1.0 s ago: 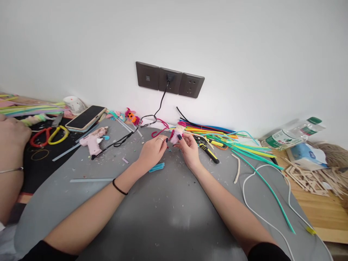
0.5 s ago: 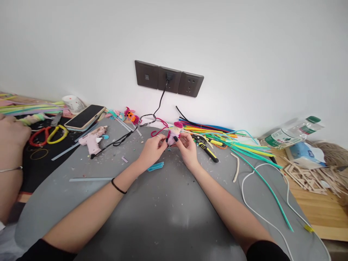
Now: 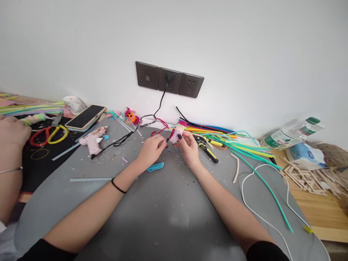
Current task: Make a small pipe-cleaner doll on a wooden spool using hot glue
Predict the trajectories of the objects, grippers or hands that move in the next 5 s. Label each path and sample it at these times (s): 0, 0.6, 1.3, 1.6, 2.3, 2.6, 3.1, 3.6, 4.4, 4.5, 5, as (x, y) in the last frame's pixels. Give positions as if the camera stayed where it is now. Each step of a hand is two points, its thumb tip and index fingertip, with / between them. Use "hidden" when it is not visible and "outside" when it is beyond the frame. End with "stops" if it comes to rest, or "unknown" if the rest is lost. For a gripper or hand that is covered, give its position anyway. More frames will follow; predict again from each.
pink and cream pipe-cleaner doll with magenta hair: (177, 133) (175, 134) (173, 136) (168, 137) (166, 139) (166, 139) (165, 139) (166, 139) (168, 137) stops
left hand: (164, 141)/(166, 144) (166, 139)/(168, 138) (157, 129)/(158, 132) (162, 132)/(165, 125) (168, 136)/(167, 128) (167, 137)/(167, 129) (168, 138)/(167, 129) (169, 138)/(167, 129) (161, 133)/(161, 131) (157, 132)/(158, 134) (160, 132)/(161, 132)
right hand: (179, 137)/(181, 135) (178, 138)/(179, 136) (175, 138)/(176, 137) (170, 144)/(172, 140) (168, 147)/(170, 142) (169, 147)/(169, 142) (169, 147)/(169, 142) (169, 146)/(169, 142) (170, 144)/(172, 139) stops

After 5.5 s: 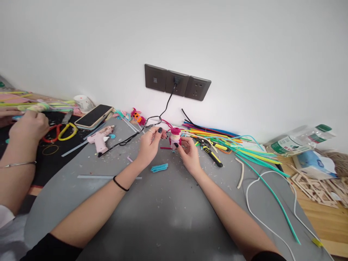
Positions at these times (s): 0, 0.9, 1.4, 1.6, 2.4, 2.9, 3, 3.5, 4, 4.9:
left hand: (163, 129)/(165, 134) (177, 143)/(176, 135) (177, 142)/(175, 137) (174, 140)/(171, 134) (175, 147)/(173, 139) (175, 147)/(173, 139) (175, 148)/(174, 139) (175, 146)/(174, 139) (177, 150)/(178, 142) (180, 148)/(177, 140)
right hand: (176, 144)/(178, 140) (176, 144)/(179, 139) (176, 145)/(177, 138) (177, 145)/(177, 139) (178, 145)/(178, 148) (182, 143)/(181, 147) (184, 141)/(183, 146) (188, 139)/(190, 139) (181, 142)/(181, 134) (188, 141)/(186, 132)

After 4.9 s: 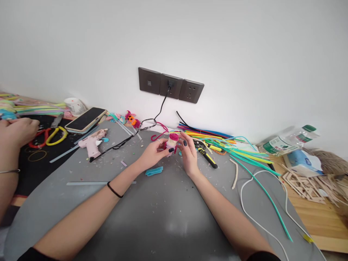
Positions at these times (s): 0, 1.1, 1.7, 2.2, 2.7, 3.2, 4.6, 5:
left hand: (174, 150)/(172, 143) (170, 152)/(173, 143) (169, 151)/(172, 142) (170, 152)/(173, 143) (168, 150)/(172, 142) (168, 151)/(172, 143) (163, 147)/(168, 139) (168, 150)/(170, 140)
right hand: (183, 143)/(180, 134) (177, 144)/(182, 135) (177, 144)/(183, 131) (177, 144)/(182, 132) (176, 144)/(177, 137) (176, 145)/(176, 140) (176, 145)/(175, 141) (180, 143)/(177, 137)

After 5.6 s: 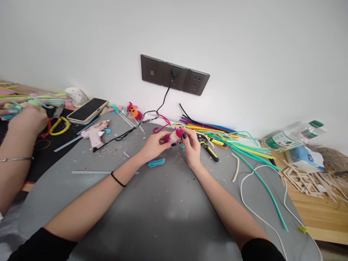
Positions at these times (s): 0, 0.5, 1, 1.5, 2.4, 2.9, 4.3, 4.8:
pink and cream pipe-cleaner doll with magenta hair: (174, 136) (174, 138) (175, 138) (175, 138) (176, 140) (175, 138) (160, 132) (160, 131)
left hand: (173, 144)/(175, 136) (175, 147)/(176, 139) (174, 146)/(176, 138) (174, 147)/(176, 138) (179, 145)/(177, 142) (179, 144)/(176, 141) (174, 141)/(168, 132) (172, 139)/(167, 130)
right hand: (183, 135)/(180, 130) (182, 136)/(181, 133) (186, 135)/(184, 127) (183, 137)/(181, 132) (182, 135)/(179, 132) (183, 135)/(181, 127) (174, 140)/(175, 146) (174, 140)/(175, 146)

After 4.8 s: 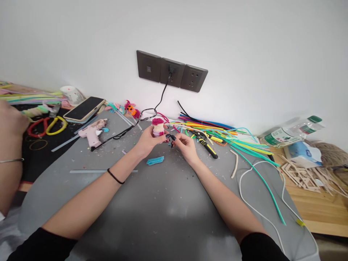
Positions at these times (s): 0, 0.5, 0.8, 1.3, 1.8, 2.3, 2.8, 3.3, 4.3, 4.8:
pink and cream pipe-cleaner doll with magenta hair: (158, 128) (158, 128) (159, 129) (158, 129) (159, 129) (161, 131) (161, 130) (164, 134) stops
right hand: (173, 137)/(173, 143) (173, 137)/(174, 143) (172, 137)/(174, 144) (172, 137)/(174, 143) (176, 134)/(173, 134) (174, 136)/(175, 141) (176, 135)/(175, 140) (179, 133)/(177, 142) (181, 132)/(181, 139) (173, 139)/(174, 144)

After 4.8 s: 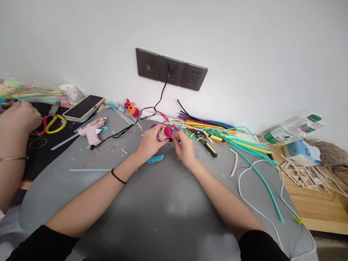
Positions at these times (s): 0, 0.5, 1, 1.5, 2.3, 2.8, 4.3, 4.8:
pink and cream pipe-cleaner doll with magenta hair: (165, 133) (163, 132) (159, 130) (163, 133) (159, 131) stops
left hand: (168, 139)/(167, 131) (170, 138)/(166, 130) (172, 135)/(164, 130) (177, 139)/(169, 134) (173, 134)/(166, 132) (171, 134)/(164, 131) (170, 134)/(163, 131) (174, 134)/(165, 131)
right hand: (172, 137)/(174, 143) (180, 134)/(179, 140) (173, 136)/(172, 136) (179, 133)/(176, 140) (173, 136)/(170, 137) (173, 136)/(173, 139) (175, 134)/(175, 137) (173, 135)/(170, 133)

